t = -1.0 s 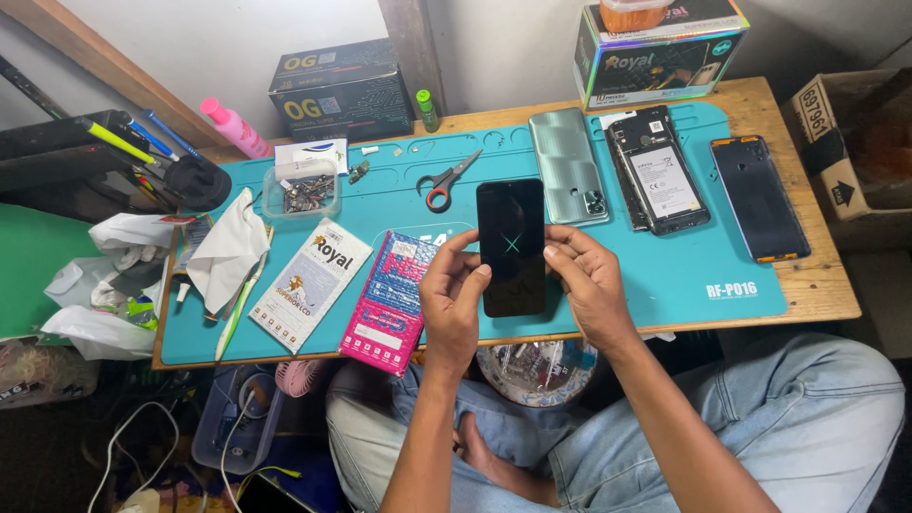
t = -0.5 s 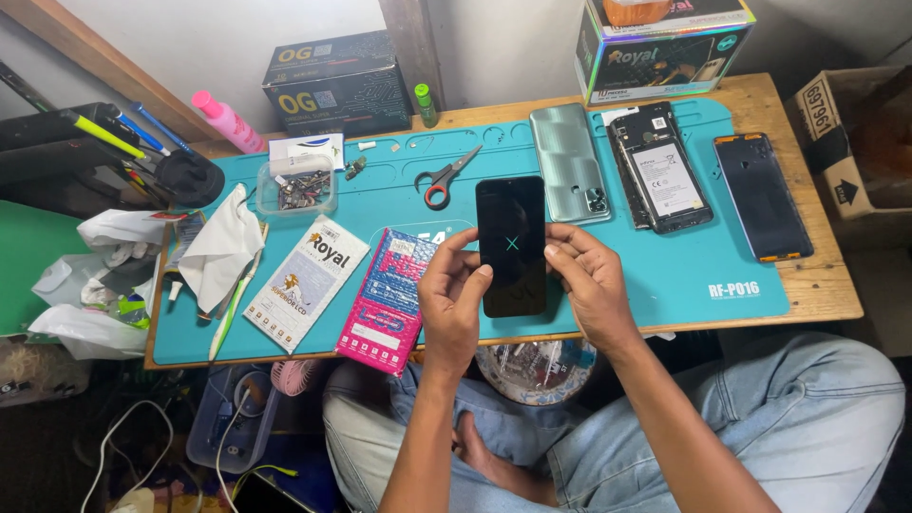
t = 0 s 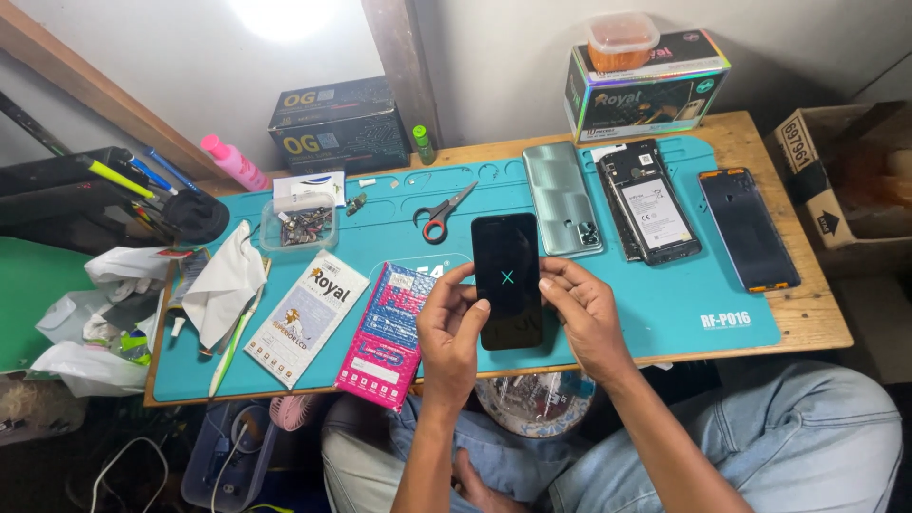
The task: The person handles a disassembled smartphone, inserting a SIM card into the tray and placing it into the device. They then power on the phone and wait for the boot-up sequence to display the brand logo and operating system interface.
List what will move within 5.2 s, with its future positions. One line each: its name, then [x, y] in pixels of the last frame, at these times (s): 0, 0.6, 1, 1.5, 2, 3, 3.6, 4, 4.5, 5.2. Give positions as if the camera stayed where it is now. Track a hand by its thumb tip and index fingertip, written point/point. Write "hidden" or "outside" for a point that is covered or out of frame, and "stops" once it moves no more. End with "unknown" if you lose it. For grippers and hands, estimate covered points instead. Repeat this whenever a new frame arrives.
left hand: [480, 304]/[477, 268] [478, 306]/[476, 269] [482, 305]/[475, 271] [482, 304]/[475, 271] [480, 309]/[476, 271] [473, 303]/[478, 267] [475, 303]/[478, 267] [480, 307]/[478, 269] [466, 307]/[459, 274] [380, 339]/[335, 308]

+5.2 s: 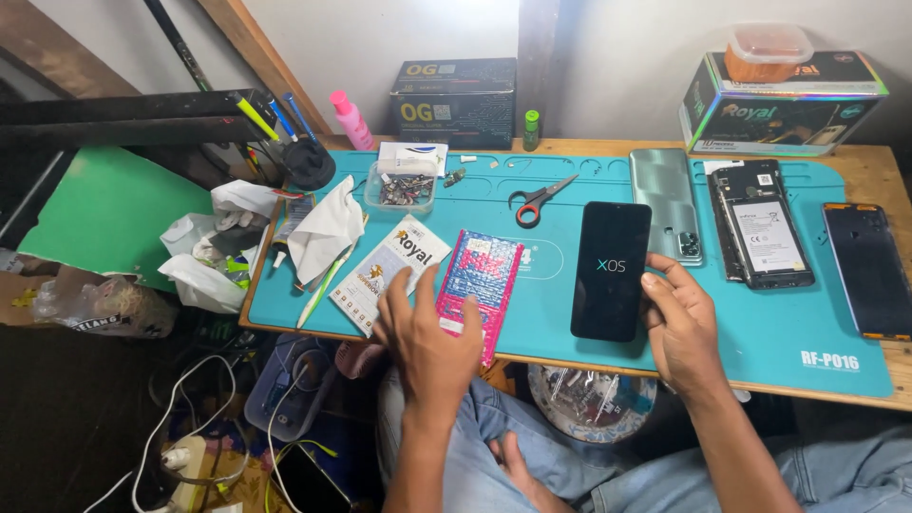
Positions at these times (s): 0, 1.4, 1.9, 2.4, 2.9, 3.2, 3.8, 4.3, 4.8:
white Royal LCD packet: [389, 275] [416, 277] [423, 275] stops
left hand: [470, 305]/[435, 268] [530, 313]/[500, 273] [571, 272]/[579, 254] [575, 277]/[585, 261] stops

